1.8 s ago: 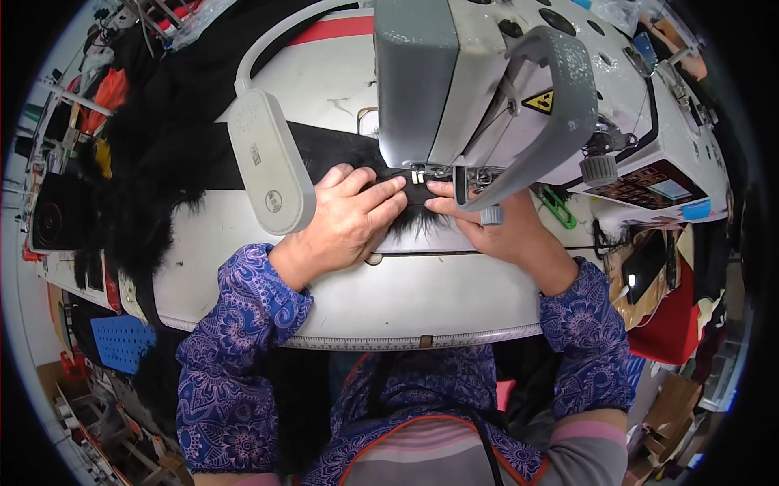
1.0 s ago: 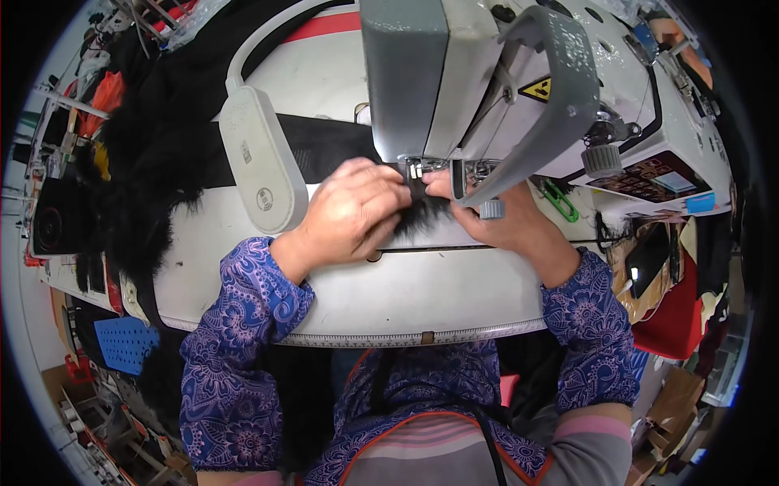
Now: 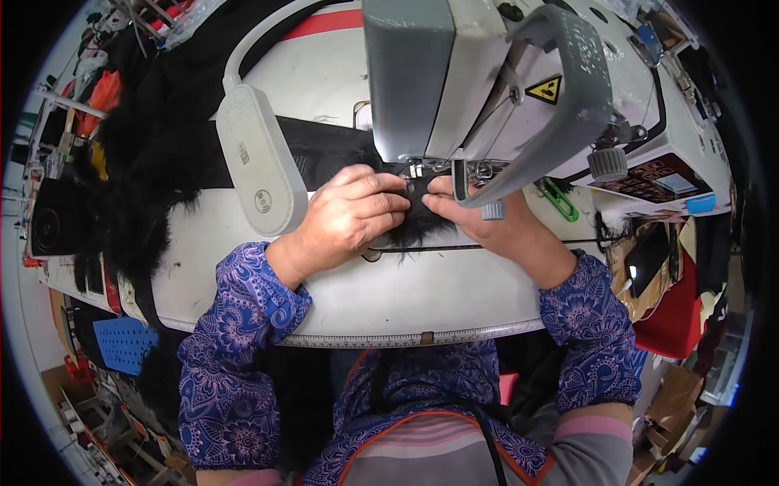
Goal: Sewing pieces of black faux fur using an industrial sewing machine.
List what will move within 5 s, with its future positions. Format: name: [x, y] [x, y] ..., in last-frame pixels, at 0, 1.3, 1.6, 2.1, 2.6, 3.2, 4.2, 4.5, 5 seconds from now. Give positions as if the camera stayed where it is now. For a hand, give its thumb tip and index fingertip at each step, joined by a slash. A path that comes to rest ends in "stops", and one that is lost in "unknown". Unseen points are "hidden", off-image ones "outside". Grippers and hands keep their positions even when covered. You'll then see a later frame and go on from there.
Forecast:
black fabric piece with fur cuff: [329, 145] [328, 124] [330, 121] [327, 133] [326, 135] [326, 134] [324, 137] [322, 123] [323, 122]
left hand: [383, 227]/[397, 217] [370, 192]/[391, 178] [368, 185]/[381, 170] [386, 225]/[394, 209] [372, 223]/[383, 209] [385, 217]/[397, 206] [383, 227]/[393, 209] [386, 222]/[393, 187] [389, 216]/[396, 179]
right hand: [434, 209]/[431, 197] [463, 191]/[449, 184] [462, 193]/[452, 182] [436, 203]/[431, 196] [434, 204]/[433, 191] [429, 199]/[434, 194] [441, 206]/[421, 199] [459, 190]/[433, 183] [464, 189]/[436, 178]

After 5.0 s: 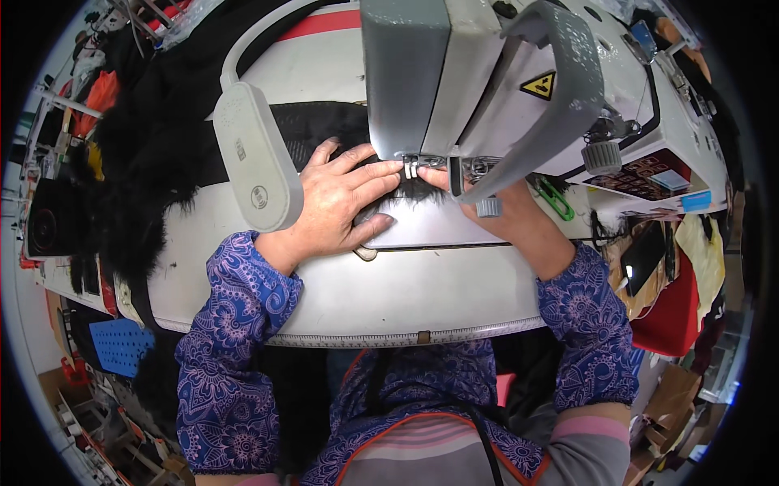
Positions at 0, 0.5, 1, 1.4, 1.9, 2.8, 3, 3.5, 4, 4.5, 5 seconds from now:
black fabric piece with fur cuff: [319, 123] [317, 121] [319, 138] [318, 137] [316, 129] [317, 121] [315, 123] [321, 120] [216, 124] [215, 151] [215, 151]
black faux fur strip: hidden hidden hidden hidden hidden hidden hidden hidden hidden [468, 234] [399, 249]
left hand: [385, 216]/[392, 179] [361, 187]/[371, 177] [385, 212]/[395, 198] [383, 210]/[395, 195] [375, 212]/[389, 199] [375, 200]/[387, 183] [375, 201]/[388, 184] [355, 176]/[340, 153] [269, 148]/[256, 130] [414, 277]/[431, 234] [297, 241]/[321, 224]
right hand: [459, 189]/[431, 178] [457, 196]/[445, 183] [431, 192]/[429, 190] [429, 197]/[428, 193] [440, 201]/[427, 194] [470, 189]/[436, 178] [467, 190]/[436, 176] [536, 150]/[530, 141] [529, 107]/[528, 102] [488, 251]/[475, 239] [514, 305]/[487, 255]

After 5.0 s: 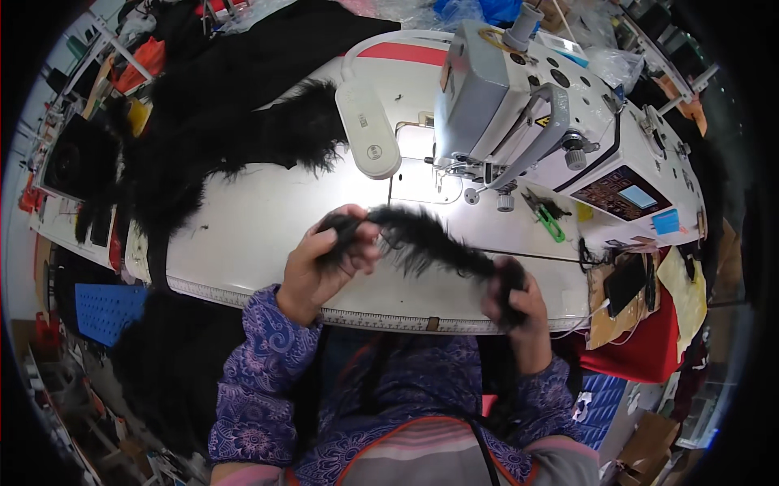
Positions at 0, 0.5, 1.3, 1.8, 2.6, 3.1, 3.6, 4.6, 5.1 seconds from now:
black faux fur strip: [426, 241] [426, 235] [423, 245] [423, 253] [425, 241] [429, 229] [430, 227] [431, 222] [425, 232]
left hand: [343, 219]/[366, 210] [323, 207]/[341, 205] [408, 205]/[412, 193] [418, 220]/[423, 207] [419, 200]/[424, 189] [419, 192]/[424, 179] [421, 193]/[425, 180] [422, 180]/[426, 171] [419, 195]/[424, 181]
right hand: [513, 300]/[493, 259] [543, 281]/[508, 238] [443, 227]/[450, 209] [446, 223]/[448, 205] [445, 210]/[451, 194] [444, 195]/[449, 183] [445, 194]/[451, 182] [448, 186]/[451, 177] [441, 195]/[446, 184]

